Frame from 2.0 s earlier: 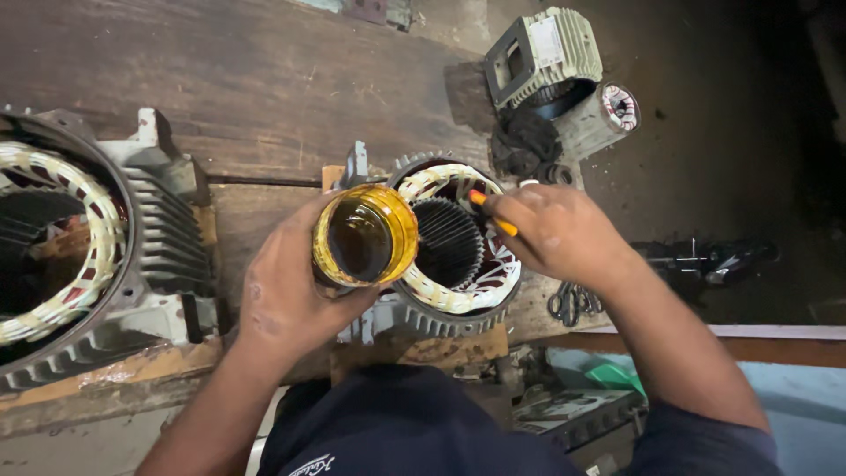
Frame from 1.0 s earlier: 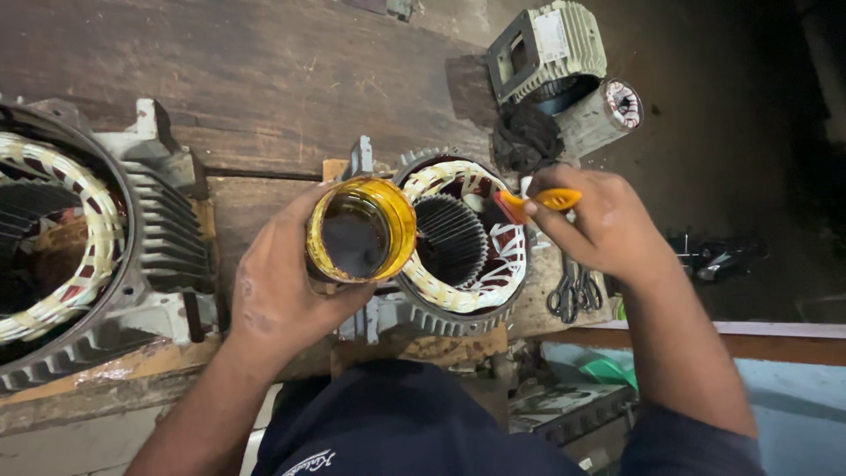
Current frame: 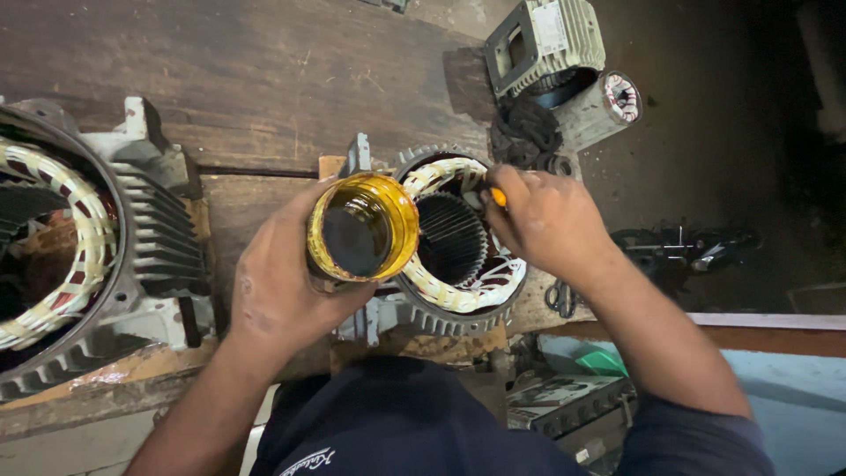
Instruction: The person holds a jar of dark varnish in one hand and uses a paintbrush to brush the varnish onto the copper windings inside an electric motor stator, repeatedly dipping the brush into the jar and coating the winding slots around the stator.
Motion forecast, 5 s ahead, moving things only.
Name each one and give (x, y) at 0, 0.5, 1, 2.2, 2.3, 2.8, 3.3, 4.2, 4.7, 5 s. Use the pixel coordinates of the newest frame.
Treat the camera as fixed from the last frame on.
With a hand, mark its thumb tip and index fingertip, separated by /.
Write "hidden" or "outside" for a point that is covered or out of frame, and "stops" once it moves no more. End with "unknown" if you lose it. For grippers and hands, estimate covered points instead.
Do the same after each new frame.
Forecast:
yellow-rimmed varnish jar: (361, 229) (363, 234) (386, 244) (414, 254) (426, 250) (479, 240) (478, 240) (478, 243) (453, 238) (433, 231)
orange-handled paintbrush: (492, 197) (605, 187) (538, 184) (584, 169) (635, 160) (573, 199) (531, 195) (591, 172) (557, 241) (574, 259)
left hand: (374, 279)/(323, 180) (378, 283)/(326, 182) (403, 283)/(349, 195) (431, 294)/(375, 220) (441, 290)/(389, 213) (478, 283)/(457, 195) (480, 285)/(453, 196) (473, 288)/(457, 201) (452, 284)/(426, 196) (439, 277)/(411, 184)
right hand: (489, 210)/(506, 188) (605, 177)/(614, 164) (564, 167)/(562, 162) (619, 168)/(602, 157) (685, 169)/(665, 145) (578, 194)/(575, 169) (530, 191)/(529, 180) (629, 149)/(623, 142) (589, 228)/(582, 221) (605, 254)/(605, 251)

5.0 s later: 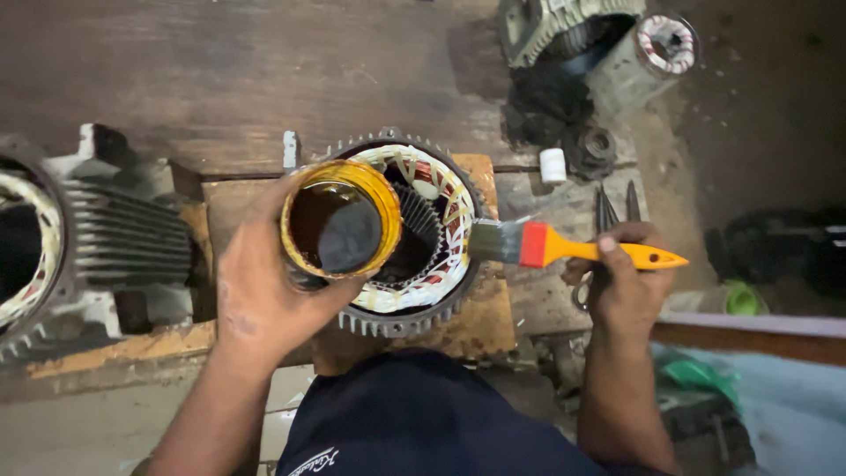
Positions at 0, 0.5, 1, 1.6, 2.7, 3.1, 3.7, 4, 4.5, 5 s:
yellow-rimmed varnish jar: (340, 222) (305, 220) (299, 223) (308, 227) (305, 223) (301, 222) (300, 226) (306, 228) stops
orange-handled paintbrush: (574, 249) (585, 268) (528, 216) (487, 233) (488, 214) (459, 220) (536, 209) (598, 212) (551, 240) (592, 208)
left hand: (360, 270)/(298, 175) (338, 266)/(268, 169) (329, 271)/(255, 173) (331, 272)/(266, 175) (332, 267)/(264, 171) (332, 268)/(260, 170) (325, 270)/(255, 174) (328, 277)/(263, 175) stops
right hand: (610, 243)/(614, 238) (608, 255)/(620, 259) (522, 205)/(542, 205) (466, 216)/(497, 201) (461, 212)/(500, 190) (448, 222)/(468, 211) (540, 193)/(552, 189) (623, 187)/(628, 191) (574, 271)/(572, 253) (610, 226)/(603, 201)

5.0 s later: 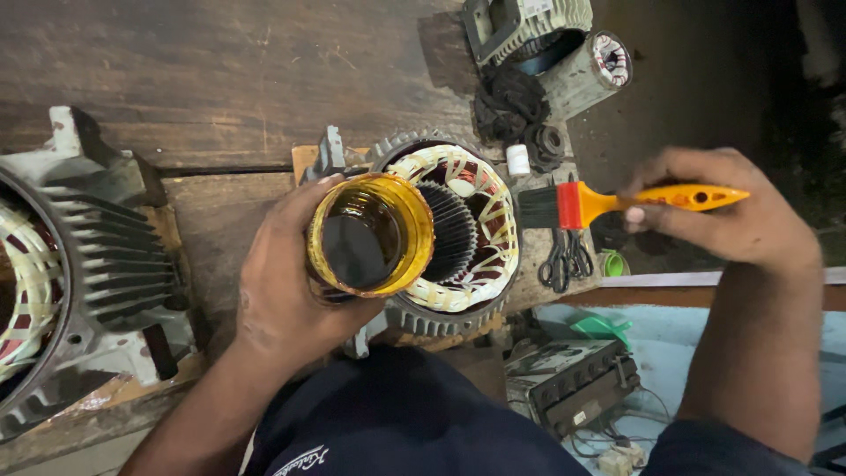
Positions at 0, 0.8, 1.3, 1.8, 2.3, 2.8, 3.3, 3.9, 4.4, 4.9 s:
yellow-rimmed varnish jar: (370, 237) (372, 245) (370, 249) (382, 251) (424, 239) (468, 241) (458, 241) (456, 242) (424, 230) (413, 229)
orange-handled paintbrush: (615, 202) (525, 202) (513, 198) (506, 196) (671, 156) (539, 203) (550, 175) (586, 184) (570, 291) (581, 327)
left hand: (385, 285)/(328, 180) (398, 290)/(330, 188) (391, 297)/(325, 194) (390, 302)/(340, 199) (433, 285)/(389, 193) (464, 286)/(439, 200) (457, 285)/(425, 202) (451, 289)/(429, 200) (418, 276)/(405, 173) (415, 275)/(392, 166)
right hand: (632, 218)/(623, 197) (524, 210)/(525, 198) (507, 202)/(510, 191) (496, 191)/(499, 152) (736, 152)/(734, 134) (538, 195)/(542, 177) (576, 146)/(576, 127) (636, 164)/(627, 159) (611, 291)/(606, 287) (616, 335)/(619, 331)

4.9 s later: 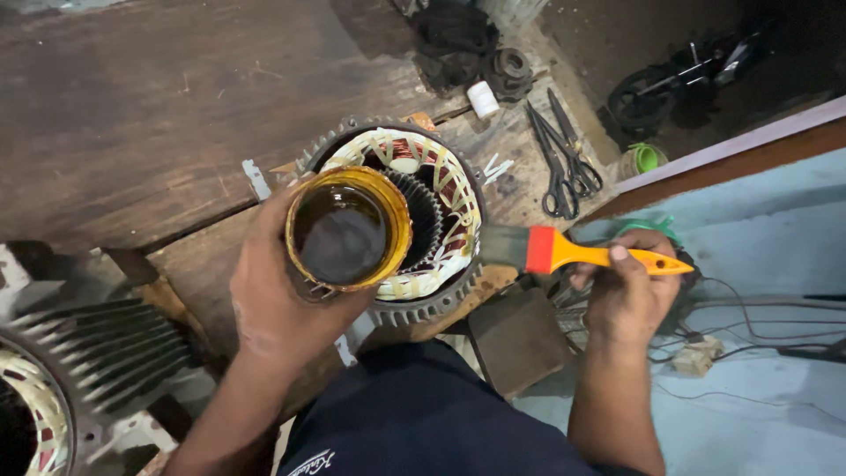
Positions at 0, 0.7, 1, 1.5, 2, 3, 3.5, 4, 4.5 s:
orange-handled paintbrush: (579, 254) (587, 244) (555, 229) (525, 209) (515, 227) (466, 207) (460, 205) stops
left hand: (373, 271)/(296, 181) (375, 275)/(291, 188) (377, 263)/(290, 181) (378, 274)/(277, 185) (384, 276)/(280, 185) (387, 273)/(285, 187) (389, 278)/(286, 193) stops
right hand: (617, 251)/(620, 245) (625, 234)/(630, 232) (578, 226)/(590, 215) (528, 205)/(548, 184) (523, 239)/(537, 215) (481, 225)/(468, 216) (466, 216)/(450, 196) (464, 219)/(457, 191) (461, 218)/(461, 195)

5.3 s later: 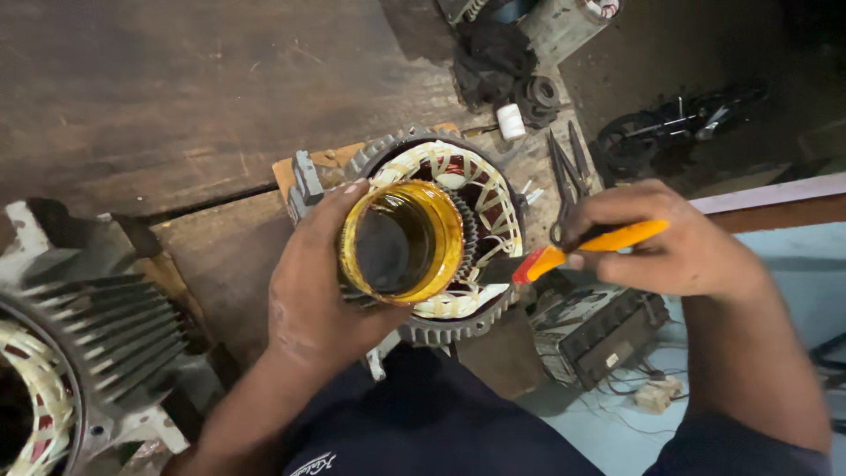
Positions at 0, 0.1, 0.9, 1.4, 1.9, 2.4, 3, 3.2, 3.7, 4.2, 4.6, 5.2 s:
yellow-rimmed varnish jar: (399, 245) (397, 244) (399, 295) (434, 319) (418, 332) (371, 364) (333, 407) (337, 408) (335, 422) (342, 418) (352, 418) (355, 415)
orange-handled paintbrush: (562, 254) (586, 253) (619, 189) (489, 255) (500, 175) (486, 170) (471, 191) (485, 186) (507, 239) (517, 315) (529, 311) (550, 276)
left hand: (409, 287)/(355, 186) (410, 288)/(353, 188) (425, 319)/(348, 276) (445, 349)/(383, 318) (433, 358)/(360, 336) (400, 372)/(312, 377) (374, 406)/(267, 435) (376, 410)/(270, 439) (378, 416)/(272, 450) (381, 410)/(277, 445) (386, 413)/(290, 445) (388, 410)/(294, 440)
right hand: (588, 265)/(581, 250) (602, 261)/(595, 247) (674, 177)/(665, 142) (498, 246)/(482, 229) (541, 128)/(522, 119) (520, 138)/(497, 126) (495, 164)/(474, 157) (502, 166)/(480, 158) (525, 246)/(507, 234) (557, 321)/(535, 321) (568, 321)/(548, 314) (571, 288)/(569, 264)

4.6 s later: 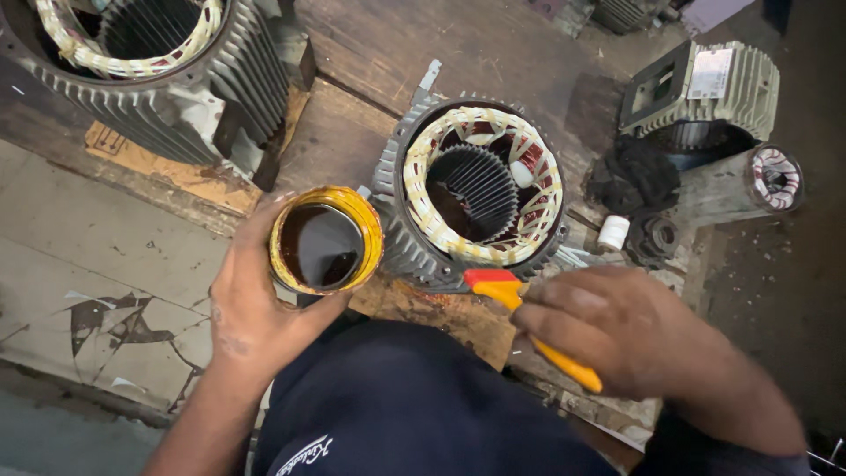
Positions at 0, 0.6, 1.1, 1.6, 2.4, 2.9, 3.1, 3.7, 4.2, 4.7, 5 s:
yellow-rimmed varnish jar: (325, 242) (329, 245) (331, 246) (343, 245) (339, 243) (340, 212) (347, 188) (392, 160) (408, 162) (396, 164) (365, 146)
orange-handled paintbrush: (516, 304) (558, 288) (526, 292) (494, 297) (559, 250) (581, 237) (588, 243) (622, 227) (496, 165) (593, 204) (592, 257)
left hand: (345, 279)/(282, 197) (348, 281)/(287, 200) (350, 282)/(289, 201) (360, 282)/(299, 200) (355, 281)/(297, 194) (357, 256)/(303, 164) (362, 231)/(315, 135) (382, 209)/(376, 97) (391, 211)/(394, 89) (378, 210)/(382, 94) (363, 192)/(347, 80)
right hand: (542, 348)/(529, 316) (568, 317)/(582, 286) (525, 324)/(528, 293) (514, 347)/(498, 312) (577, 254)/(576, 240) (621, 233)/(622, 221) (603, 230)/(603, 225) (701, 251)/(703, 245) (522, 156)/(530, 144) (660, 201)/(650, 201) (652, 259)/(638, 254)

